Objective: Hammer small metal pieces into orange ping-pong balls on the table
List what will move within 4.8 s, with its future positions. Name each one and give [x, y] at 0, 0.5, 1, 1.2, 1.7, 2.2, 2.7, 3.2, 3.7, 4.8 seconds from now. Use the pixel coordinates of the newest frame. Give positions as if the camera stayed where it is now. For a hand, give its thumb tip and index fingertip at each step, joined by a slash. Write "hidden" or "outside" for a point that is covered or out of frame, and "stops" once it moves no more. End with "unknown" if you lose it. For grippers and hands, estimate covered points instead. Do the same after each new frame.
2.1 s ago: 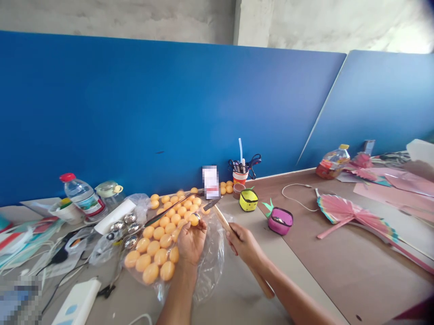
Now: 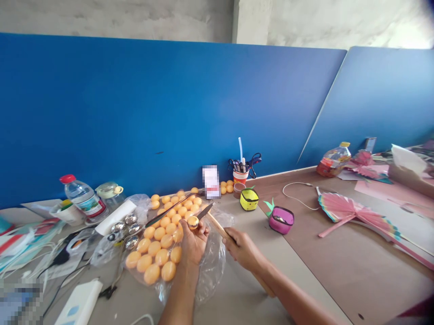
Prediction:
left hand: [184, 215]/[194, 222] [186, 215]/[195, 217] [195, 219]/[194, 217] [195, 218]/[194, 219] [192, 217]/[193, 210] [194, 217]/[196, 213] [193, 216]/[196, 211] stops

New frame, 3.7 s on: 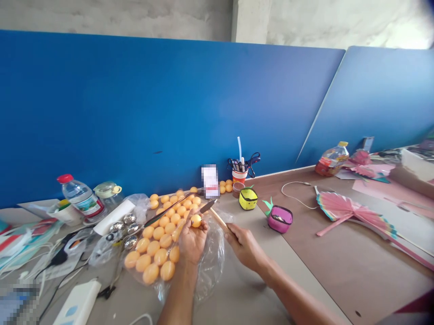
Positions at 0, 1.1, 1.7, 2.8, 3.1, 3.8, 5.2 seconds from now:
wooden-handled hammer: [224, 227] [221, 231] [218, 233] [224, 226] [222, 229] [225, 226] [223, 234]
orange ping-pong ball with metal piece: [196, 220] [197, 221] [196, 221] [196, 219] [197, 219] [198, 221] [189, 229]
left hand: [192, 218]/[192, 208] [193, 216]/[192, 210] [192, 216]/[192, 209] [190, 218]/[191, 208] [195, 219]/[191, 207] [194, 218]/[198, 216] [182, 218]/[188, 224]

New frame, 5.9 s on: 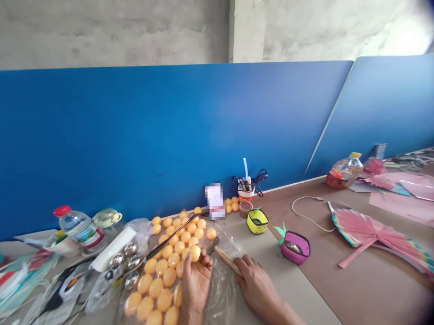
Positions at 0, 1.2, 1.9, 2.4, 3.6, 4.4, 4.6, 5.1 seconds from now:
wooden-handled hammer: [234, 266] [234, 284] [241, 294] stops
orange ping-pong ball with metal piece: [195, 254] [208, 268] [202, 249] [204, 247] [208, 247] [209, 250] stops
left hand: [195, 251]/[197, 249] [209, 255]/[209, 255] [205, 253]/[199, 243] [206, 250]/[200, 236] [213, 251]/[204, 238] [202, 252]/[205, 243] unknown
right hand: [243, 278]/[232, 268] [235, 271]/[226, 262] [217, 246]/[210, 238] [208, 251]/[201, 241] [210, 244]/[207, 245] [213, 255]/[208, 247] [211, 259]/[207, 249] [211, 261]/[209, 249]

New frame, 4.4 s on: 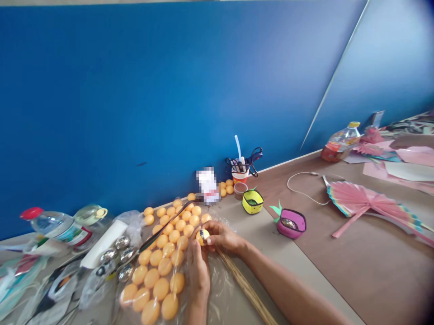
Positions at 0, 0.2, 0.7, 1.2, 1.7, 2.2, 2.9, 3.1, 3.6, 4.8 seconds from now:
orange ping-pong ball with metal piece: [203, 237] [203, 237] [203, 238] [203, 240] [202, 237] [203, 234] [202, 234] [203, 234] [205, 236] [211, 241]
right hand: [206, 242]/[202, 234] [205, 246]/[201, 236] [205, 248]/[203, 236] [206, 251]/[204, 238] [207, 245]/[199, 235] [206, 234]/[202, 237] [208, 225]/[201, 231] [207, 232]/[198, 227] [208, 236]/[201, 235] [209, 235]/[203, 243]

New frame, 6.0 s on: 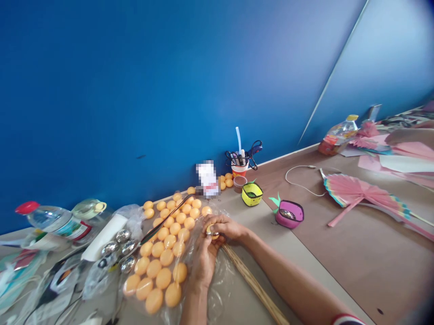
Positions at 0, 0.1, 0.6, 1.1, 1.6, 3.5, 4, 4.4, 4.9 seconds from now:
orange ping-pong ball with metal piece: [212, 232] [212, 232] [205, 229] stops
left hand: [211, 232]/[213, 224] [212, 231]/[213, 221] [203, 230]/[204, 224] [203, 229]/[202, 215] [198, 227]/[202, 218] [202, 227]/[202, 216] [202, 228]/[201, 215] [202, 227]/[201, 216] [197, 227]/[202, 220]
right hand: [209, 231]/[205, 235] [208, 231]/[205, 235] [212, 233]/[199, 221] [209, 236]/[201, 225] [208, 233]/[200, 227] [209, 232]/[202, 224] [208, 233]/[201, 225] [207, 235]/[201, 224] [207, 235]/[199, 221]

